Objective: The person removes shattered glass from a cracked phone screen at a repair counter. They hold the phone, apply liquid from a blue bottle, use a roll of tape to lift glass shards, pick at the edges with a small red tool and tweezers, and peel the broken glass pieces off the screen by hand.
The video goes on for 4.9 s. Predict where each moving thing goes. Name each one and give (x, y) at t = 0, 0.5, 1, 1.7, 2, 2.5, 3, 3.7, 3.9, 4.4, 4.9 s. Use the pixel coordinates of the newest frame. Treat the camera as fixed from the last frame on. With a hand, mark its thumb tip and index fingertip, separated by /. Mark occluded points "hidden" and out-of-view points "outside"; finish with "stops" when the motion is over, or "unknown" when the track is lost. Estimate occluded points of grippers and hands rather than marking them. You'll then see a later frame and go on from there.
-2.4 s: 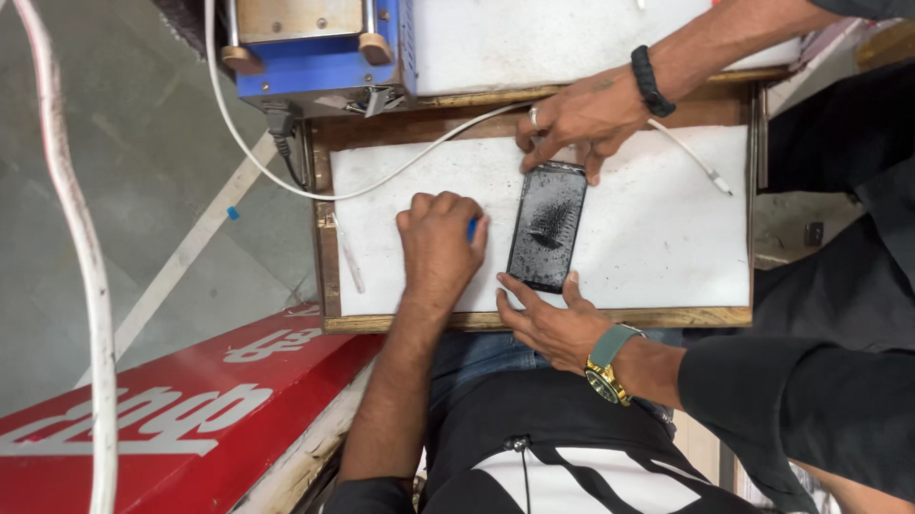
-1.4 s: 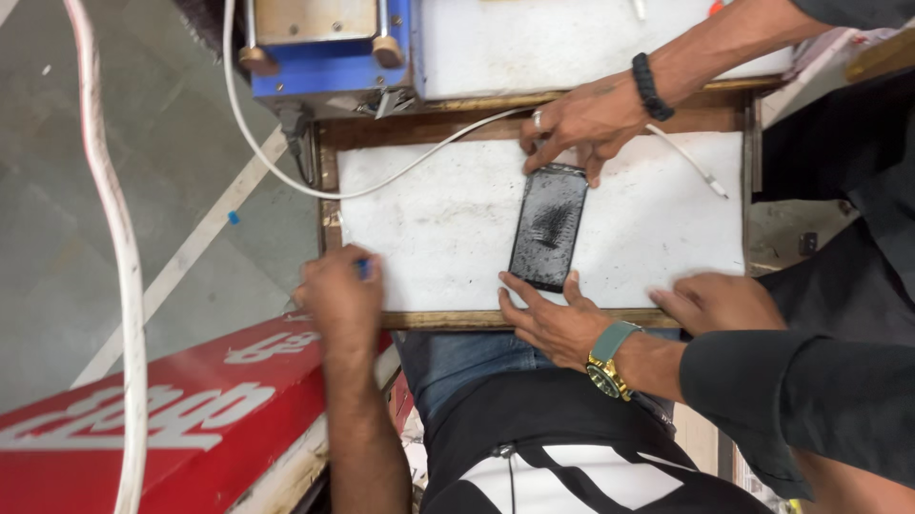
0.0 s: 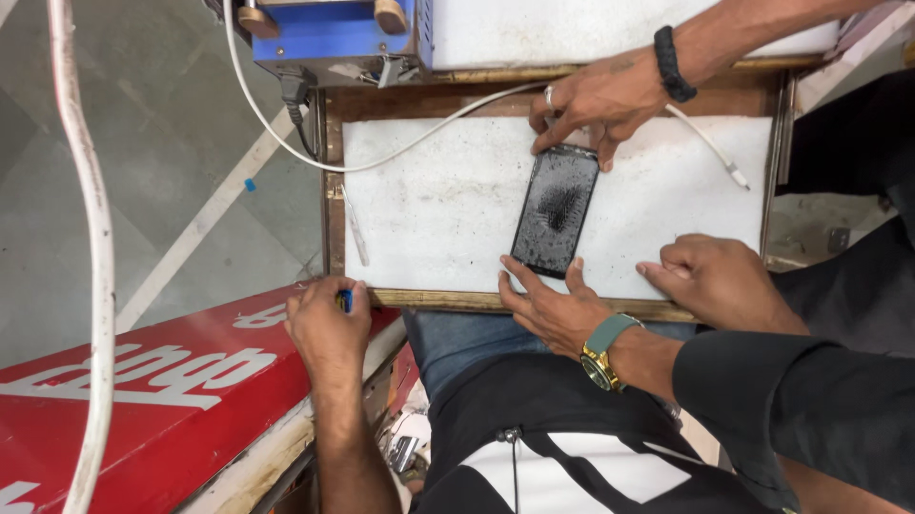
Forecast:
small blue wire spool: (345, 300) (368, 292) (414, 259) (406, 213) (458, 209) (477, 206) (407, 158) hidden hidden hidden (405, 159)
left hand: (364, 288)/(353, 288) (383, 281)/(373, 279) (429, 247)/(422, 245) (436, 209)/(422, 198) (480, 211)/(469, 201) (484, 189)/(476, 180) (450, 150)/(443, 145) (456, 151)/(456, 151) (474, 172)/(473, 169) (476, 159)/(469, 155) (438, 141)/(432, 136)
right hand: (551, 319)/(534, 289) (546, 323)/(533, 295) (549, 325)/(533, 294) (546, 317)/(525, 288) (540, 322)/(523, 291) (529, 313)/(523, 285) (525, 306)/(521, 281) (534, 309)/(519, 281) (533, 307)/(525, 286) (533, 310)/(524, 282) (527, 303)/(518, 278)

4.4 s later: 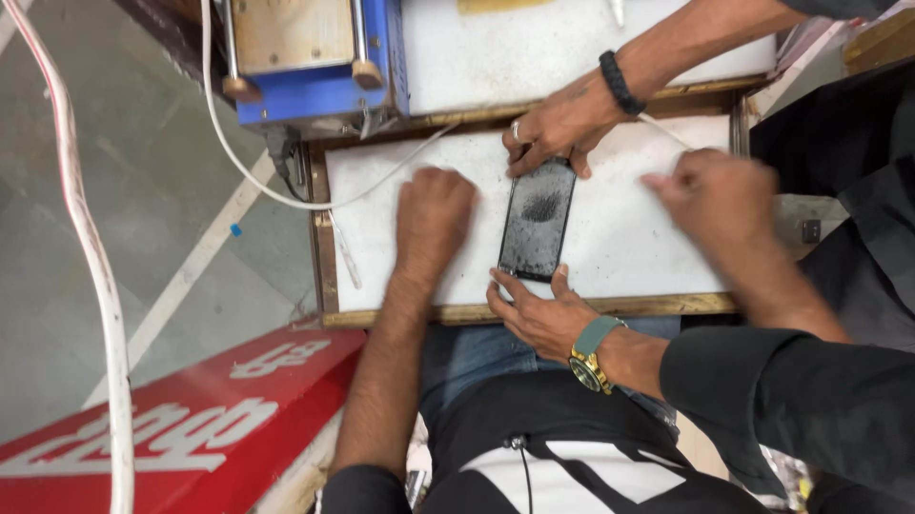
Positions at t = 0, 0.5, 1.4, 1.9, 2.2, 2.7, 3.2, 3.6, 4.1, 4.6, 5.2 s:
small blue wire spool: hidden (390, 196) (445, 228) (451, 215) (427, 211) (433, 228) (435, 221) (443, 201) (444, 216) (434, 202) (421, 184)
left hand: (459, 190)/(452, 186) (421, 175)/(414, 172) (463, 219)/(456, 214) (463, 199)/(455, 194) (441, 200)/(434, 195) (452, 219)/(444, 214) (455, 213)/(446, 207) (461, 192)/(452, 186) (461, 202)/(455, 197) (463, 191)/(454, 186) (448, 170)/(438, 167)
right hand: (529, 330)/(517, 304) (523, 324)/(511, 299) (555, 314)/(515, 301) (568, 321)/(534, 315) (552, 325)/(538, 317) (560, 322)/(529, 317) (528, 308)/(516, 291) (508, 307)/(500, 281) (489, 313)/(486, 285) (521, 316)/(463, 313) (524, 308)/(469, 320)

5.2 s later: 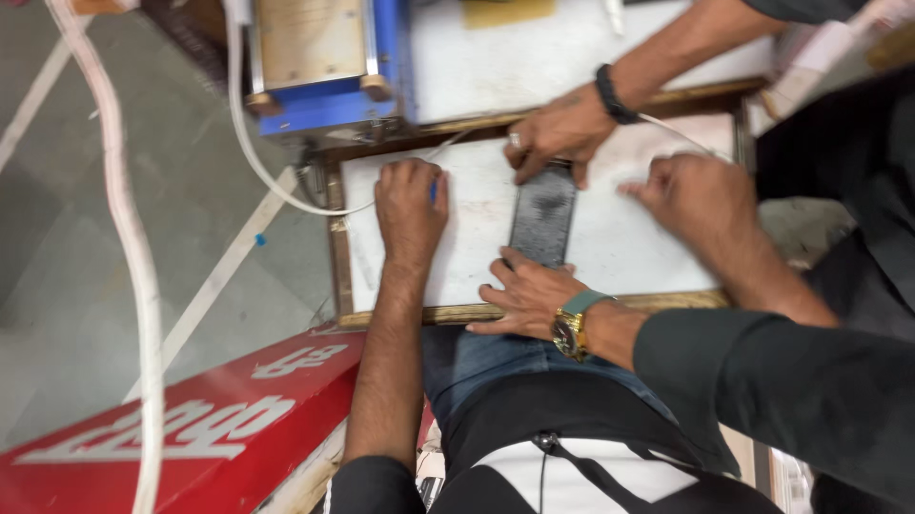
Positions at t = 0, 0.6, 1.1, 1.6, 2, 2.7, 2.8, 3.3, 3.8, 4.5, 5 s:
small blue wire spool: (433, 190) (474, 197) (421, 185) (414, 225) (379, 238) (454, 307) (459, 323) (482, 353) (522, 376) (484, 317) (489, 326)
left hand: (459, 177)/(450, 174) (473, 179)/(467, 177) (447, 170)/(438, 169) (425, 211)/(417, 208) (387, 224)/(377, 219) (478, 308)/(473, 286) (485, 324)/(479, 301) (500, 357)/(502, 336) (548, 386)/(567, 352) (507, 319)/(513, 291) (510, 324)/(529, 270)
right hand: (535, 311)/(481, 323) (525, 312)/(483, 325) (521, 314)/(488, 321) (527, 316)/(486, 325) (551, 310)/(488, 327) (729, 355)/(754, 319) (705, 366)/(728, 315) (691, 384)/(692, 366) (563, 359)/(549, 371) (702, 403)/(696, 409) (700, 379)/(701, 362)

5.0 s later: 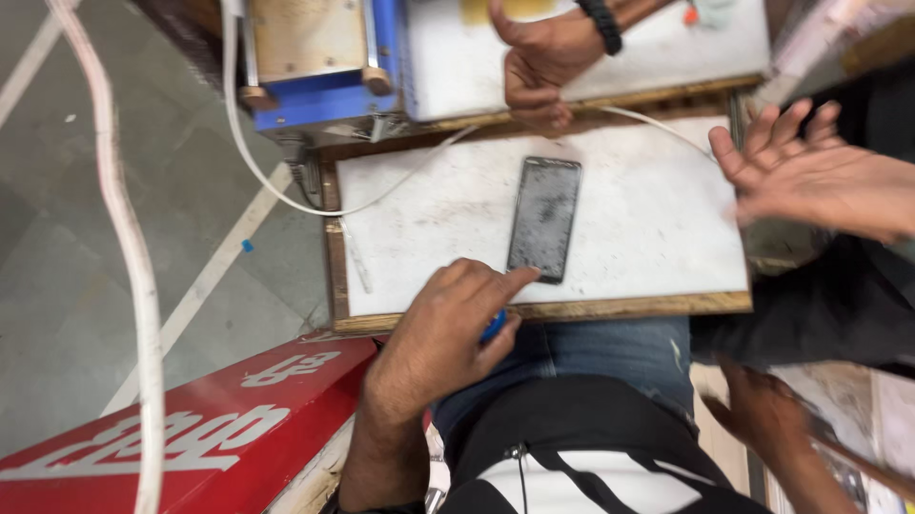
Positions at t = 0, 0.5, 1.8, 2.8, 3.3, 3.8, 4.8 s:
small blue wire spool: (492, 327) hidden (430, 236) (437, 225) (455, 213) (426, 234) (439, 226)
left hand: (513, 324)/(532, 268) (567, 358)/(620, 297) (434, 225)/(446, 208) (456, 246)/(469, 216) (475, 231)/(486, 205) (448, 253)/(459, 229) (458, 246)/(469, 221)
right hand: (696, 378)/(696, 362) (549, 331)/(536, 316) (677, 133)/(666, 160) (597, 170)/(616, 164) (629, 186)/(650, 185) (584, 171)/(611, 159) (607, 176)/(635, 180)

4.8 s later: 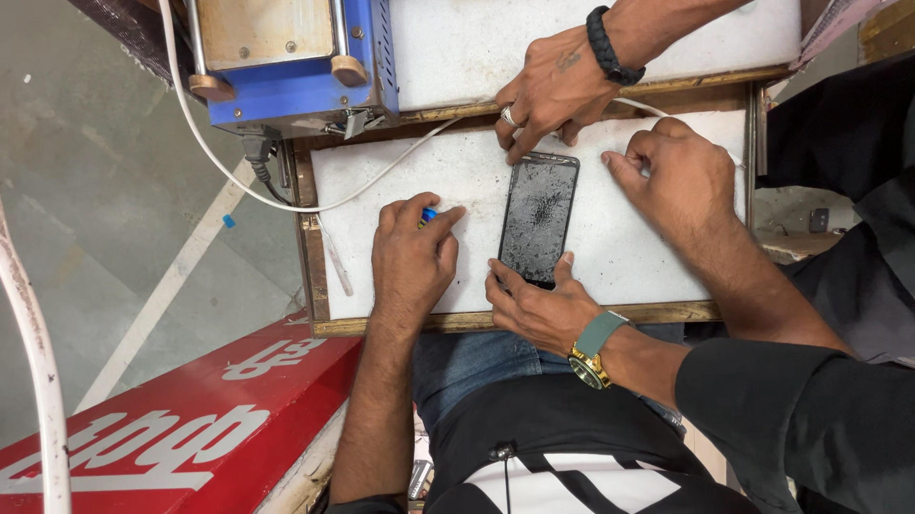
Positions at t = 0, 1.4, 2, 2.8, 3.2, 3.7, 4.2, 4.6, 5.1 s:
small blue wire spool: (426, 217) (434, 231) (453, 244) (451, 193) (435, 195) (414, 198) (389, 207) (354, 232) (468, 189)
left hand: (447, 239)/(458, 212) (452, 249)/(464, 227) (470, 264)/(480, 240) (464, 218)/(472, 192) (455, 221)/(460, 197) (430, 220)/(438, 198) (403, 205)/(412, 188) (367, 219)/(373, 200) (506, 223)/(502, 206)
right hand: (607, 165)/(637, 169) (527, 322)/(511, 293) (521, 324)/(512, 298) (526, 324)/(514, 297) (524, 321)/(512, 294) (520, 319)/(510, 292) (513, 321)/(503, 294) (517, 319)/(507, 291) (519, 326)/(510, 300)

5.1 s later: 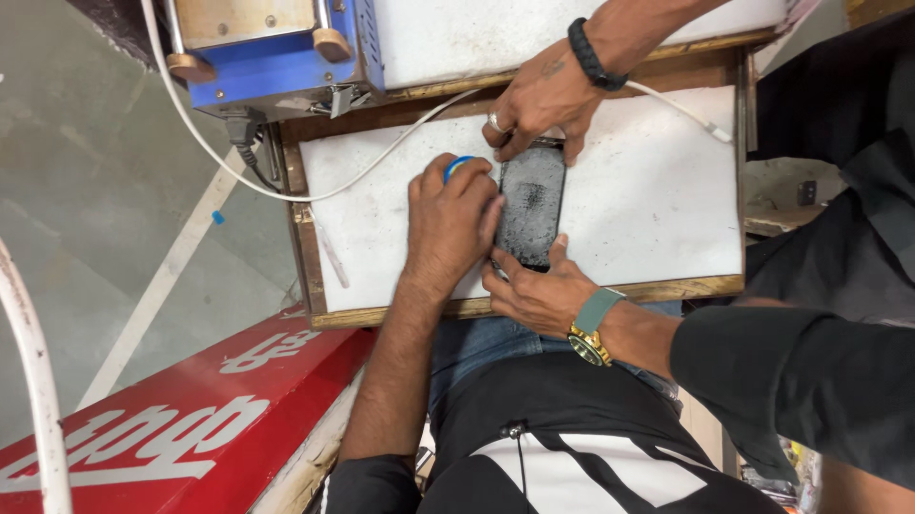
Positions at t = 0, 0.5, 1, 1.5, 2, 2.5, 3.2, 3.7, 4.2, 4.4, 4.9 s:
small blue wire spool: (459, 171) (431, 160) (358, 190) (334, 226) (309, 261) (451, 228) (448, 243) hidden hidden hidden hidden
left hand: (498, 205)/(494, 188) (447, 179)/(443, 159) (386, 202)/(381, 183) (296, 248)/(298, 232) (332, 272)/(336, 255) (462, 244)/(472, 220) (458, 264)/(467, 238) (410, 230)/(412, 220) (405, 182)/(410, 175) (374, 164)/(375, 157) (400, 173)/(403, 166)
right hand: (515, 307)/(505, 282) (527, 301)/(510, 272) (517, 304)/(501, 277) (528, 300)/(505, 274) (531, 302)/(511, 273) (529, 304)/(507, 277) (529, 304)/(514, 279) (534, 301)/(513, 273) (521, 301)/(504, 276) stops

